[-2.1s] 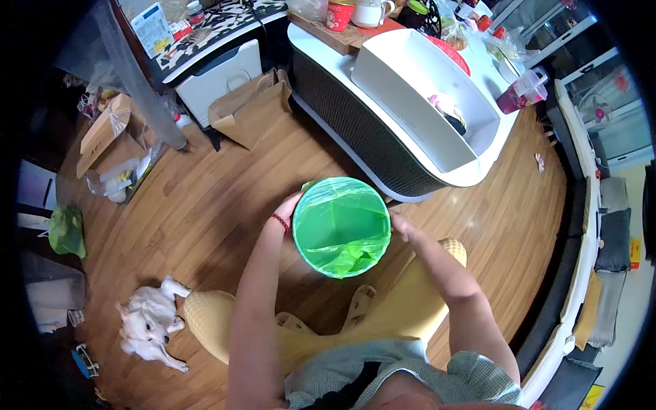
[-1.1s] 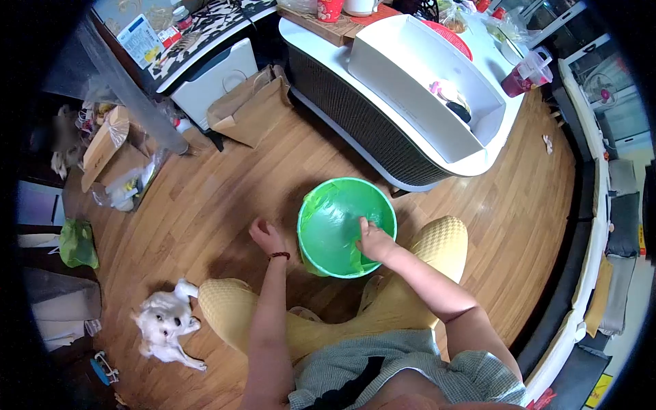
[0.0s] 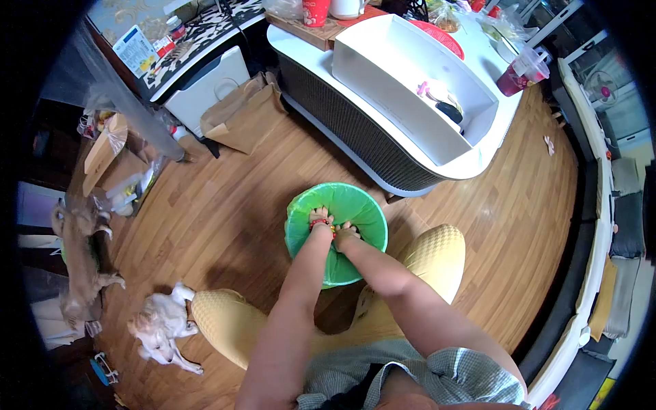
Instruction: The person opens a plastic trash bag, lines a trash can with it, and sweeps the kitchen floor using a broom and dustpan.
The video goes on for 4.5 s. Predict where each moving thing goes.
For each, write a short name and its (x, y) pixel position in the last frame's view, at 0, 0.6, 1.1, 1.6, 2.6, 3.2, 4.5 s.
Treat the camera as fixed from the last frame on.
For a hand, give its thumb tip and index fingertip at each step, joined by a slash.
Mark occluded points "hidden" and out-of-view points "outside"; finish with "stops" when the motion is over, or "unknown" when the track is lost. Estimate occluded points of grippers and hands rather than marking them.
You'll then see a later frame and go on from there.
green plastic trash can: (337, 234) (337, 234) (337, 234) (337, 234) (321, 200) (288, 165) (288, 165)
green plastic trash bag liner: (335, 217) (334, 223) (336, 226) (333, 228) (319, 197) (243, 119) hidden
left hand: (331, 225)/(329, 216) (328, 225)/(328, 219) (326, 246)/(327, 236) (326, 249)/(322, 248) (299, 244)/(300, 239) (177, 303)/(195, 327) unknown
right hand: (335, 244)/(337, 227) (333, 246)/(335, 237) (358, 248)/(347, 240) (342, 230)/(333, 215) (372, 207)/(382, 195) (445, 172)/(456, 158) (172, 104)/(172, 112)

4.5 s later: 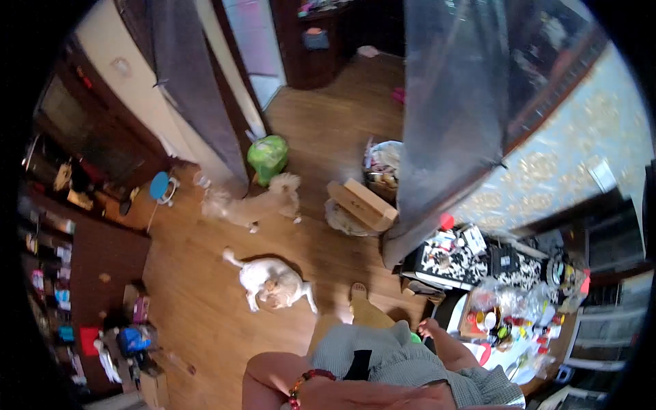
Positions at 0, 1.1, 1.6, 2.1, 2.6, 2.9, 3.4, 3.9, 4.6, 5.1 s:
dark brown wooden door: hidden (204, 37) (204, 37) (188, 42) (164, 70) (166, 68) (215, 73) stops
left hand: outside (280, 67)/(278, 70) (264, 39)/(269, 40) (224, 39)/(222, 41) (216, 46)/(214, 51) (207, 41)/(205, 44) (190, 51)/(190, 54) (186, 71)/(189, 72) (184, 105)/(186, 106) (192, 95)/(193, 97)
right hand: (420, 322)/(418, 326) (362, 150)/(361, 152) (331, 45)/(330, 46) (269, 34)/(268, 36) (243, 27)/(243, 29) (231, 35)/(231, 37) (205, 39)/(206, 40) (190, 48)/(191, 49) (169, 79)/(168, 80) (150, 91)/(147, 92)

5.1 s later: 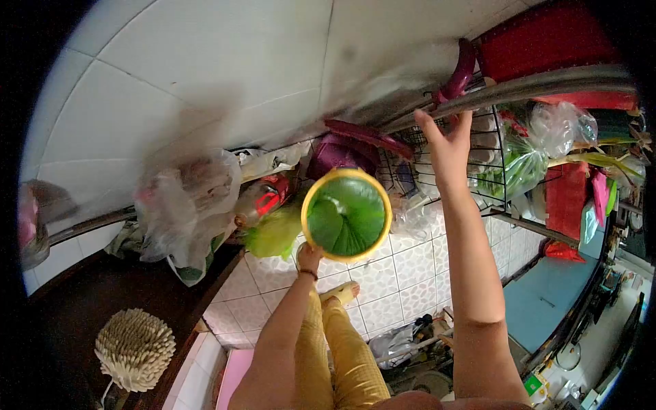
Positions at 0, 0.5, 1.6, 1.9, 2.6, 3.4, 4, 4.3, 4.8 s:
blue trash bin with yellow rim: (346, 214) (301, 292) (220, 307) stops
maroon broom with metal handle: (451, 107) (479, 273) (380, 389) outside hidden hidden hidden (576, 364) (574, 328)
purple long-handled dustpan: (343, 156) (329, 221) (297, 311) (307, 349) (333, 394) (415, 393) (515, 346) (547, 324) (580, 282)
left hand: (320, 246)/(317, 241) (279, 325)/(279, 327) (252, 321)/(253, 318) outside outside outside (529, 375)/(528, 369) (553, 354)/(553, 344) (586, 302)/(588, 291)
right hand: (419, 114)/(447, 95) (475, 221)/(497, 199) (392, 376)/(397, 365) outside/(368, 403) outside outside outside/(546, 407) (555, 363)/(551, 354) (544, 344)/(541, 345)

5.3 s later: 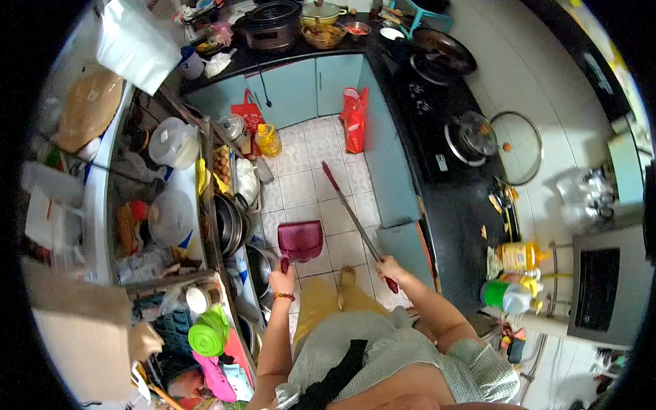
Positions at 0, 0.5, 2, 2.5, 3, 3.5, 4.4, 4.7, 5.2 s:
maroon broom with metal handle: (357, 223) (331, 137) (322, 129) (306, 123) (334, 145) (355, 155) (322, 141) (311, 173) (291, 192)
purple long-handled dustpan: (300, 240) (286, 156) (279, 135) (277, 154) (276, 185) (280, 181) (273, 190) (269, 212) (271, 228)
left hand: (290, 265)/(284, 259) (274, 183)/(269, 176) (290, 169)/(280, 169) (295, 196)/(284, 197) (289, 227)/(281, 228) (289, 226)/(280, 228) (297, 243)/(287, 244) (301, 250)/(290, 255) (308, 265)/(298, 270)
right hand: (376, 263)/(377, 265) (339, 159)/(340, 161) (345, 140)/(342, 136) (321, 135)/(321, 130) (366, 159)/(363, 155) (377, 175)/(378, 174) (341, 163)/(343, 159) (342, 179)/(339, 175) (316, 199)/(318, 199)

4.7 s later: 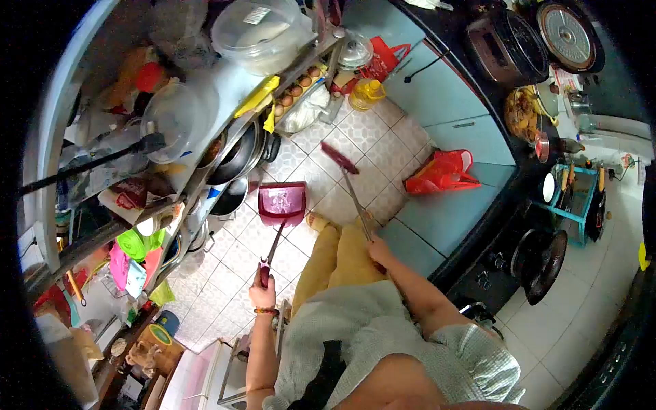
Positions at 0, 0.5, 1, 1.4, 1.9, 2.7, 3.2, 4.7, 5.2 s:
maroon broom with metal handle: (356, 201) (323, 191) (326, 182) (270, 252) (237, 264) (322, 189) (321, 199) (279, 280) (293, 292)
purple long-handled dustpan: (282, 204) (269, 219) (257, 244) (245, 277) (252, 319) (357, 285) (413, 246) (350, 280) (329, 274)
left hand: (270, 276)/(259, 265) (264, 291)/(253, 281) (263, 310)/(252, 303) (273, 323)/(264, 319) (287, 326)/(287, 330) (425, 242)/(427, 251) (479, 188)/(480, 198) (401, 247)/(403, 255) (375, 258)/(379, 262)
right hand: (367, 243)/(371, 232) (332, 227)/(334, 225) (332, 214)/(332, 210) (292, 274)/(294, 273) (266, 251)/(269, 245) (307, 160)/(304, 155) (288, 191)/(285, 188) (247, 264)/(245, 261) (268, 289)/(266, 284)

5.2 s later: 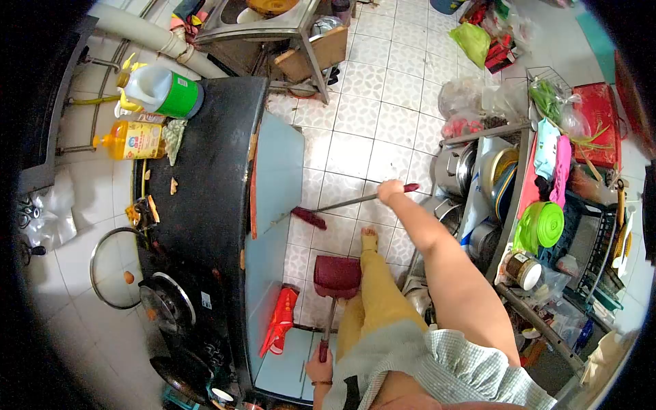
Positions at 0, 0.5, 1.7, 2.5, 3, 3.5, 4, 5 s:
maroon broom with metal handle: (351, 202) (393, 165) (371, 120) (428, 81) (433, 104) (465, 69) (462, 112) (420, 29)
purple long-handled dustpan: (337, 277) (334, 244) (330, 169) (366, 128) (401, 95) (434, 47) (454, 9) outside
left hand: (329, 351)/(318, 342) (327, 339)/(317, 329) (300, 273)/(292, 258) (352, 224)/(337, 215) (363, 180)/(351, 163) (392, 86)/(380, 73) (401, 0)/outside outside
right hand: (382, 193)/(385, 192) (432, 187)/(437, 189) (408, 128)/(409, 130) (462, 97)/(463, 100) (466, 111)/(469, 114) (486, 120)/(486, 123) (451, 128)/(450, 129) (402, 27)/(399, 27)

